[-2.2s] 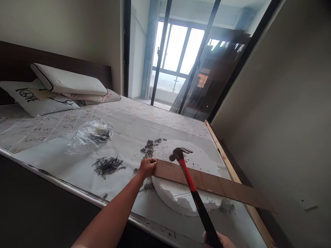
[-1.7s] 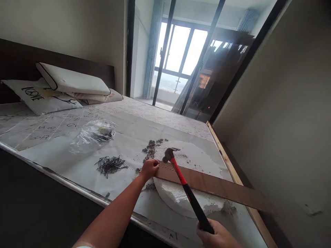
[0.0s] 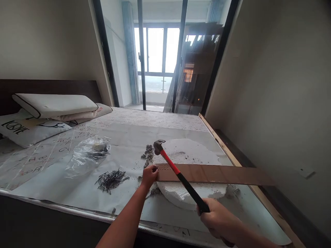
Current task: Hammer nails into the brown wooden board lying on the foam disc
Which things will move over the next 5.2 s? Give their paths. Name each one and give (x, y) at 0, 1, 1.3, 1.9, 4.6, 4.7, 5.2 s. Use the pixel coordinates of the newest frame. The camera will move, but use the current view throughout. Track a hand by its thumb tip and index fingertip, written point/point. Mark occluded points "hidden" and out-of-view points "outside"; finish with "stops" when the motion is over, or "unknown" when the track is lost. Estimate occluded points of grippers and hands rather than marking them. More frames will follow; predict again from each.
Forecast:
red and black claw hammer: (183, 179) (183, 180) (180, 187) hidden hidden hidden hidden
right hand: (202, 220)/(200, 215) (203, 223)/(199, 215) (205, 228)/(200, 219) unknown

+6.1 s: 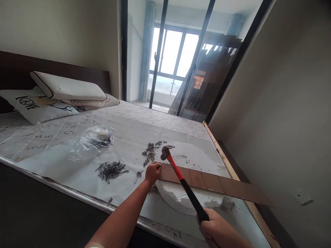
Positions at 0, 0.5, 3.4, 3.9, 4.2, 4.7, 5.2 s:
red and black claw hammer: (185, 184) (183, 186) hidden hidden hidden (192, 182) (190, 180)
left hand: (161, 167)/(163, 169) (161, 168)/(162, 171) (167, 163)/(167, 166) (167, 164)/(167, 165) (166, 166)/(167, 167) stops

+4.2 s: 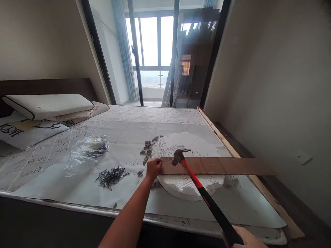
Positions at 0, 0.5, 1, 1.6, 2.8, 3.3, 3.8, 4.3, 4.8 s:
red and black claw hammer: hidden (185, 173) (183, 171) (184, 165) (183, 177) (206, 194) (207, 196) (200, 192) (193, 169)
small dark metal nail: (161, 162) (160, 162) (160, 162) (160, 162) (145, 159) hidden hidden hidden hidden
small dark metal nail: hidden hidden hidden hidden hidden hidden hidden (148, 161) (160, 156)
left hand: (162, 161)/(163, 162) (161, 162)/(162, 163) (161, 163)/(163, 164) (161, 163)/(162, 166) (144, 163)/(146, 162) (145, 191)/(144, 188) (146, 184)/(144, 183) (148, 159)/(150, 160) (162, 156)/(161, 157)

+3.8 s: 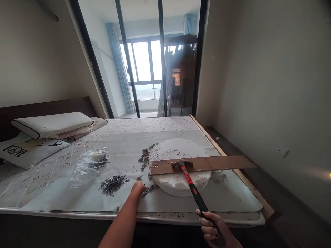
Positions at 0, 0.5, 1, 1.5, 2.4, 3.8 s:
red and black claw hammer: (193, 187) (185, 182) (181, 167) (183, 169) (186, 172) (185, 173)
small dark metal nail: hidden (145, 165) (156, 160) (158, 159) (162, 158) (162, 163)
left hand: (146, 187)/(143, 186) (146, 163)/(147, 164) (157, 160)/(157, 161) (158, 160)/(158, 159) (162, 156)/(161, 157) (163, 163)/(163, 167)
right hand: (206, 214)/(200, 214) (197, 201)/(197, 207) (191, 197)/(191, 195) unknown

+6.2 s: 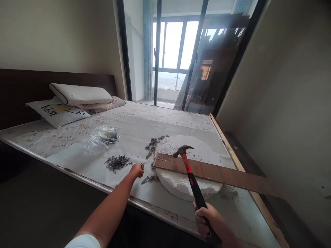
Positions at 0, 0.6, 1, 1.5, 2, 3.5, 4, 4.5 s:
red and black claw hammer: (191, 178) (192, 176) (191, 177) (192, 176) (190, 176) hidden (196, 176) (198, 177)
small dark metal nail: (144, 165) (167, 156) (168, 157) (168, 157) (168, 157) hidden hidden hidden
left hand: (147, 167)/(144, 169) (169, 155)/(168, 160) (169, 155)/(169, 157) (169, 155)/(170, 158) (169, 157)/(169, 160) (154, 157)/(155, 158) (147, 179)/(146, 178) (146, 164)/(146, 166)

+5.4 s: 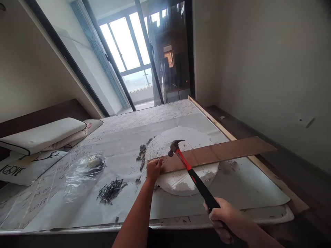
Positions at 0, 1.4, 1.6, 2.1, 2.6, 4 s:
red and black claw hammer: (193, 174) (187, 179) (187, 180) (180, 178) (172, 176) (192, 180)
left hand: (162, 159)/(162, 168) (162, 163)/(162, 170) (162, 163)/(162, 170) (142, 171)/(142, 166) (145, 173)/(148, 170) unknown
right hand: (211, 216)/(208, 210) (209, 225)/(206, 219) (210, 227)/(206, 221) unknown

